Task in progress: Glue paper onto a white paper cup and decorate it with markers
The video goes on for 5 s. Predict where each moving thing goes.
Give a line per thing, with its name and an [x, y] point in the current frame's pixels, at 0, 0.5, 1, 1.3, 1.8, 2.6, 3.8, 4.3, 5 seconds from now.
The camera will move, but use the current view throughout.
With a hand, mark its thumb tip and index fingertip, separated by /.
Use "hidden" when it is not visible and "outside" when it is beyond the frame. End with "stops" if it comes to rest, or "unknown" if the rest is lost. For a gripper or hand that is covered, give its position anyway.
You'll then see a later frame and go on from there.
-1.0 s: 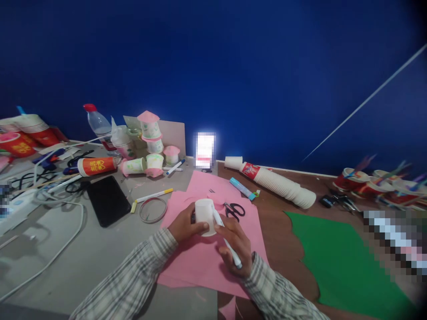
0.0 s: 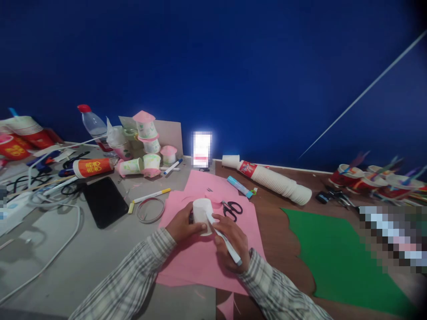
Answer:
white marker with gray end: [225, 239] [226, 239] [229, 234] [229, 233] [226, 240] [226, 239] [229, 235] [227, 240] [226, 228]
right hand: [218, 236]/[214, 225] [218, 236]/[215, 223] [222, 231]/[219, 220] [222, 231]/[219, 220] [219, 239]/[215, 228] [218, 236]/[215, 226] [222, 233]/[218, 223] [220, 237]/[216, 226] [218, 231]/[216, 214]

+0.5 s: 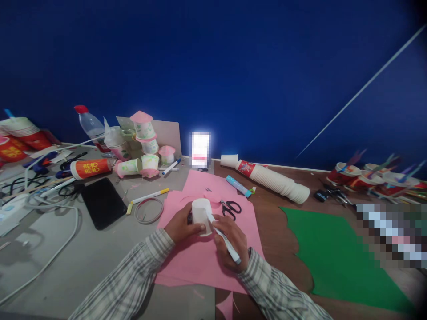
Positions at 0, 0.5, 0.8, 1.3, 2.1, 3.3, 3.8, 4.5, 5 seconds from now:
white marker with gray end: [224, 238] [227, 233] [227, 233] [224, 240] [224, 238] [227, 235] [225, 239] [224, 228] [220, 236]
left hand: [203, 227]/[202, 205] [205, 227]/[203, 205] [204, 227]/[203, 205] [202, 225]/[202, 204] [202, 225]/[201, 203] [202, 226]/[201, 204] [201, 225]/[201, 204] [201, 222]/[201, 198] [201, 219]/[196, 195]
right hand: [217, 235]/[213, 223] [221, 231]/[217, 220] [221, 231]/[217, 220] [217, 239]/[213, 228] [217, 236]/[213, 225] [220, 233]/[216, 223] [218, 236]/[214, 226] [216, 230]/[214, 214] [211, 241]/[209, 222]

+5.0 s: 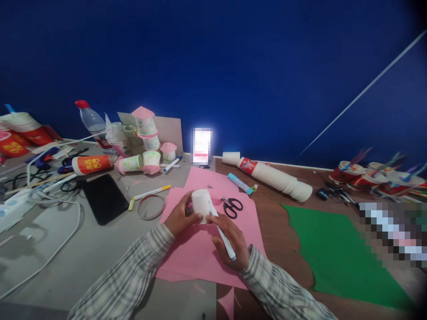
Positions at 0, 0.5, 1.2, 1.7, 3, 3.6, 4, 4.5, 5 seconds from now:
left hand: [203, 215]/[198, 192] [207, 219]/[203, 195] [206, 221]/[204, 198] stops
right hand: [213, 237]/[211, 218] [218, 241]/[214, 219] [214, 234]/[209, 219] [216, 234]/[211, 222] [222, 231]/[216, 220] [212, 235]/[207, 221] [212, 234]/[207, 222] [221, 228]/[215, 218] [214, 236]/[210, 222]

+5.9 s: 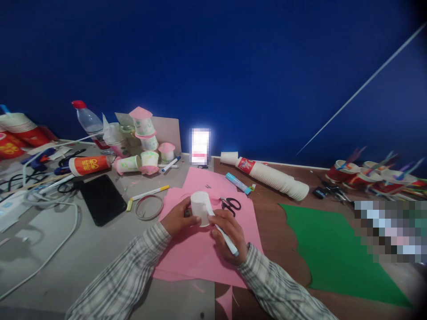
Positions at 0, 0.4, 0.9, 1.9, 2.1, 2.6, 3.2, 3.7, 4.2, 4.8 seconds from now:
white marker with gray end: [223, 232] [229, 221] [222, 225] [225, 230] [224, 231] stops
left hand: [202, 220]/[201, 198] [201, 219]/[203, 200] [198, 211]/[200, 195] [204, 218]/[202, 195] [203, 216]/[202, 195] [205, 220]/[203, 196] stops
right hand: [215, 231]/[210, 220] [222, 222]/[221, 204] [212, 228]/[211, 209] [219, 234]/[213, 215] [216, 233]/[212, 216] [214, 233]/[210, 217] [216, 235]/[216, 214] [216, 230]/[213, 217] stops

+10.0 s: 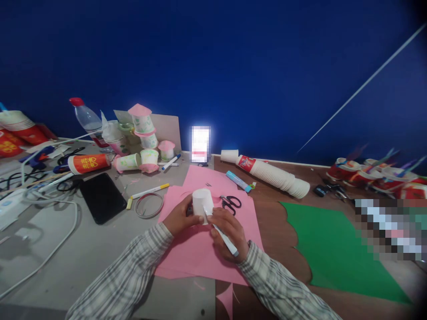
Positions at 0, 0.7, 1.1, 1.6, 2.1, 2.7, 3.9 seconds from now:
white marker with gray end: [223, 235] [227, 234] [225, 232] [227, 231] [231, 219] [216, 231] [226, 233]
right hand: [213, 230]/[208, 218] [219, 229]/[213, 217] [217, 227]/[211, 216] [219, 227]/[213, 216] [223, 217]/[220, 203] [208, 233]/[204, 218] [217, 229]/[212, 218]

